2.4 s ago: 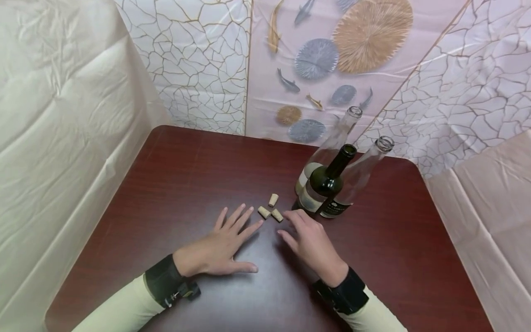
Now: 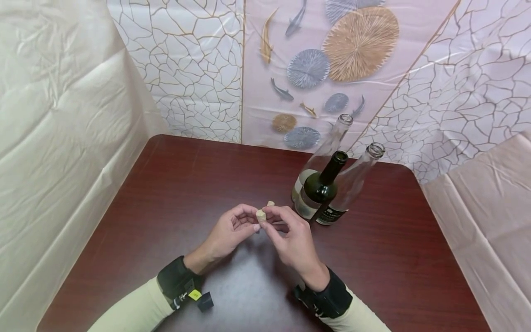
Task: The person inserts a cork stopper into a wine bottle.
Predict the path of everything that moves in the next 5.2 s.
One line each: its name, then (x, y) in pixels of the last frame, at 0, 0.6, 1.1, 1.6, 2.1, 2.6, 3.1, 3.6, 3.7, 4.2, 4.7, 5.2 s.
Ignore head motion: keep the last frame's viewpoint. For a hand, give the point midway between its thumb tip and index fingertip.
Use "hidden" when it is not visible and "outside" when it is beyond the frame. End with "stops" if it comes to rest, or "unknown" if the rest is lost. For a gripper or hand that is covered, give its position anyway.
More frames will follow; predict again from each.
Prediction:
tan cork stopper: (261, 216) (264, 217) (265, 222) (267, 224) (268, 226) (269, 228) (276, 227) (286, 230) (287, 231) (293, 234) (291, 235) (291, 238)
dark green wine bottle: (318, 190) (318, 190) (318, 190) (318, 190) (318, 190) (318, 190) (318, 190) (318, 190) (318, 190) (318, 190) (318, 194) (311, 199)
left hand: (266, 220) (267, 222) (267, 225) (267, 224) (266, 225) (269, 229) (281, 228) (309, 194) (315, 186) (336, 169) (339, 172) (332, 176)
right hand: (267, 217) (271, 218) (279, 218) (278, 223) (275, 225) (275, 228) (286, 226) (296, 229) (298, 230) (303, 232) stops

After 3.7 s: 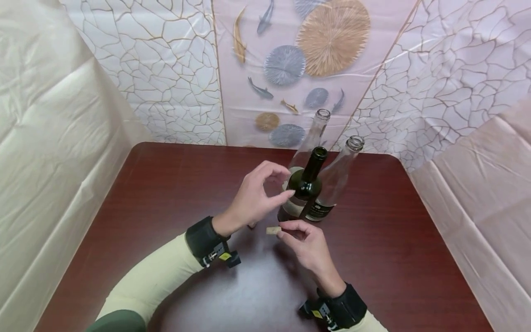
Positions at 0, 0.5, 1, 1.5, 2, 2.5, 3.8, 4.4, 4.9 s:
tan cork stopper: (273, 231) (279, 233) (278, 234) (277, 238) (276, 241) (288, 237) (314, 193) (314, 175) (314, 162)
dark green wine bottle: (303, 188) (303, 188) (303, 191) (297, 197) (288, 202) stops
left hand: (296, 184) (317, 166) (319, 168) (313, 173) (303, 178) stops
right hand: (284, 229) (290, 230) (289, 230) (287, 232) (287, 236) (296, 232) (323, 188) (323, 170) (323, 155)

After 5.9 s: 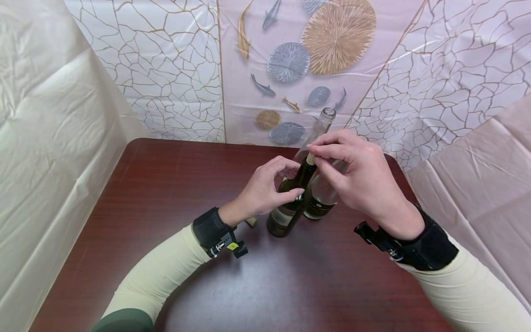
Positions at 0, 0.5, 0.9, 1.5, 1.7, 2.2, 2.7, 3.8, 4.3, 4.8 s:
right hand: (317, 155) (315, 157) (315, 158) (317, 155) (321, 148) (313, 159) (317, 158) (319, 159) (318, 155) (344, 141)

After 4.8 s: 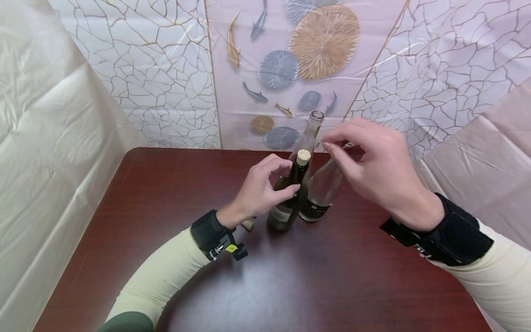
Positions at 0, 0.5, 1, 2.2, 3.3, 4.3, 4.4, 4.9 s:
tan cork stopper: (304, 157) (285, 144) (253, 131) (219, 131) stops
dark green wine bottle: (287, 198) (274, 191) (251, 180) (223, 179) stops
left hand: (301, 178) (285, 167) (258, 157) (227, 155) (228, 156) (215, 210) (213, 211) (214, 216)
right hand: (328, 143) (332, 163) (328, 186) (320, 206) (314, 207) (296, 222) (295, 223) (289, 221)

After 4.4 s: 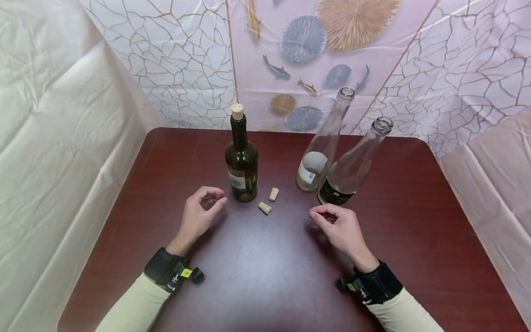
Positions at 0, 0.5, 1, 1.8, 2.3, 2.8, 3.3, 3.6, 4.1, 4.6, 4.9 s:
tan cork stopper: (274, 194) (274, 194) (274, 194) (272, 195) (273, 196) (273, 198) (271, 205) (272, 207) stops
left hand: (231, 197) (231, 201) (232, 203) (232, 204) (234, 205) (244, 206) (265, 207) (271, 205) (276, 208) stops
right hand: (315, 212) (310, 210) (286, 188) (277, 189) (278, 188) (280, 190) (279, 197) (279, 200) (280, 203) (292, 197) (293, 200)

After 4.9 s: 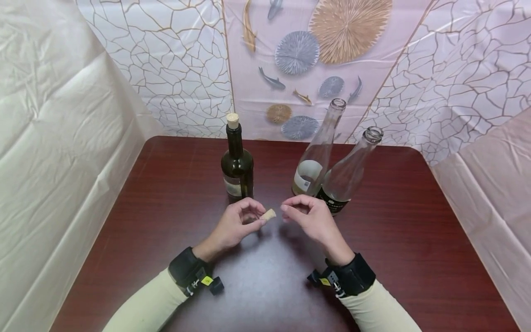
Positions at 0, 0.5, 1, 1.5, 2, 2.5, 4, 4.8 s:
tan cork stopper: (269, 215) (273, 219) (274, 221) (275, 221) (285, 223) (291, 224) (295, 226) (290, 226)
clear bottle with white label: (317, 152) (317, 152) (317, 152) (317, 152) (317, 152) (317, 152) (314, 153) (296, 159)
left hand: (271, 217) (274, 222) (276, 224) (282, 220) (294, 177) (318, 145) (328, 135) (307, 140)
right hand: (287, 206) (285, 212) (280, 218) (285, 216) (297, 219) (302, 221) (306, 221) (301, 221)

